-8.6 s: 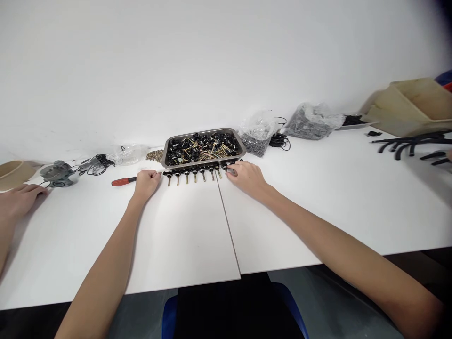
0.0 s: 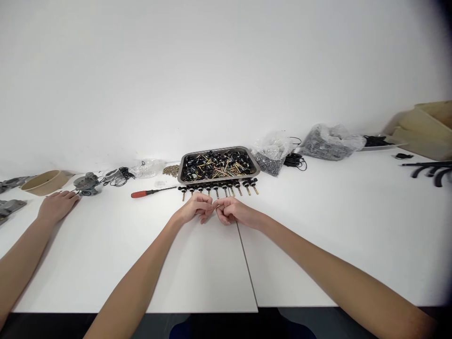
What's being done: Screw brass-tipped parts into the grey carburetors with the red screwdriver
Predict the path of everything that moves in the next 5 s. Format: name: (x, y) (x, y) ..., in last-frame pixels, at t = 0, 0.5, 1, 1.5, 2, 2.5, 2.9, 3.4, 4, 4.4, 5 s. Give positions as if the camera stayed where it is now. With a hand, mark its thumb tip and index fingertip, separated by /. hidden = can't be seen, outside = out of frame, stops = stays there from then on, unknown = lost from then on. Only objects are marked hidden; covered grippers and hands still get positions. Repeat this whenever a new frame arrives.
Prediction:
grey carburetor: (87, 184) (87, 184) (87, 184) (87, 184) (87, 184) (87, 184) (87, 184) (88, 186) (84, 180) (96, 149) (210, 203)
left hand: (78, 199)/(84, 203) (80, 197)/(82, 211) (76, 187)/(71, 207) (81, 181)/(80, 203) (91, 187)/(85, 201) (88, 195)/(73, 202) (128, 165)/(126, 168) (101, 179)/(85, 171) (99, 181)/(81, 177) (112, 152)/(96, 147) (198, 191)/(203, 187)
right hand: (227, 216)/(211, 214) (227, 217)/(211, 215) (227, 217)/(211, 215) (222, 214)/(213, 214) (222, 214)/(213, 213) (226, 212)/(215, 210) (222, 212)/(214, 211) (222, 209)/(216, 207) (223, 207)/(216, 205) (224, 209)/(215, 206) (213, 204)/(219, 199)

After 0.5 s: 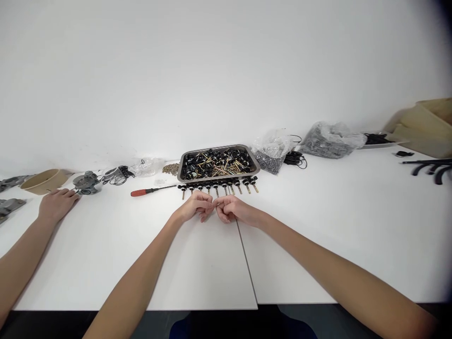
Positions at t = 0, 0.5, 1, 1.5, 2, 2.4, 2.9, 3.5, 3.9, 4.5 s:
grey carburetor: (87, 182) (87, 182) (87, 182) (87, 182) (87, 182) (87, 182) (88, 185) (84, 179) (95, 148) (205, 203)
left hand: (81, 195)/(83, 209) (76, 186)/(72, 205) (81, 180)/(80, 202) (91, 185)/(85, 200) (88, 193)/(73, 201) (128, 163)/(126, 166) (101, 178)/(85, 170) (99, 179)/(81, 175) (111, 151)/(96, 145) (198, 190)/(204, 185)
right hand: (228, 215)/(211, 213) (227, 215)/(211, 213) (223, 213)/(213, 213) (223, 213)/(213, 212) (226, 210)/(216, 208) (223, 210)/(215, 210) (223, 207)/(216, 205) (223, 206)/(216, 203) (225, 207)/(216, 205) (214, 202)/(219, 198)

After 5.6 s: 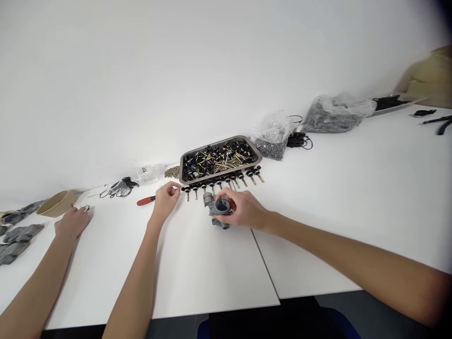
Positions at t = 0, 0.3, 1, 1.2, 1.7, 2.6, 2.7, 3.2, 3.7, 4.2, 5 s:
brass-tipped part with black head: (187, 192) (187, 192) (187, 192) (186, 193) (184, 195) (168, 186) (168, 186) (173, 187) (181, 188) (175, 188) (185, 192)
left hand: (180, 190)/(182, 189) (186, 193)/(187, 188) (190, 196)/(188, 188) (190, 196)/(188, 190) (189, 195)/(186, 193) (169, 180)/(171, 191) (168, 180)/(171, 191) (172, 182)/(173, 189) (179, 185)/(179, 186) (174, 180)/(177, 188) (183, 187)/(182, 184)

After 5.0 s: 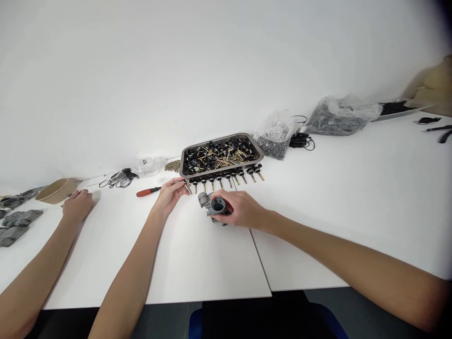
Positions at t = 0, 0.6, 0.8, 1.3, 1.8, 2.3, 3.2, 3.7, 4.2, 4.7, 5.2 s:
brass-tipped part with black head: (185, 186) (188, 188) (187, 191) (192, 217) (191, 212) (192, 212) (193, 211) (194, 214) stops
left hand: (183, 180)/(182, 178) (185, 185)/(186, 183) (183, 186)/(185, 184) (182, 217)/(184, 212) (185, 211)/(183, 208) (186, 212)/(187, 206) (186, 216)/(198, 201) (188, 221)/(195, 207) stops

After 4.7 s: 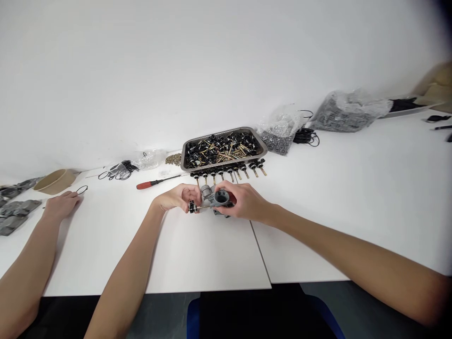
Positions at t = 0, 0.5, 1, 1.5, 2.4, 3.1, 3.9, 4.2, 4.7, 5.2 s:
left hand: (188, 215)/(197, 200) (189, 216)/(198, 201) (190, 216)/(198, 200) (190, 215)/(199, 200) (191, 216)/(200, 200) (194, 210)/(204, 198) (194, 211)/(198, 200) (194, 211)/(198, 200) (195, 212)/(200, 200) (199, 209)/(201, 200)
right hand: (217, 207)/(218, 195) (218, 206)/(218, 194) (218, 206)/(218, 194) (218, 206)/(218, 194) (221, 208)/(217, 195) (225, 202)/(220, 180) (227, 220)/(212, 183) stops

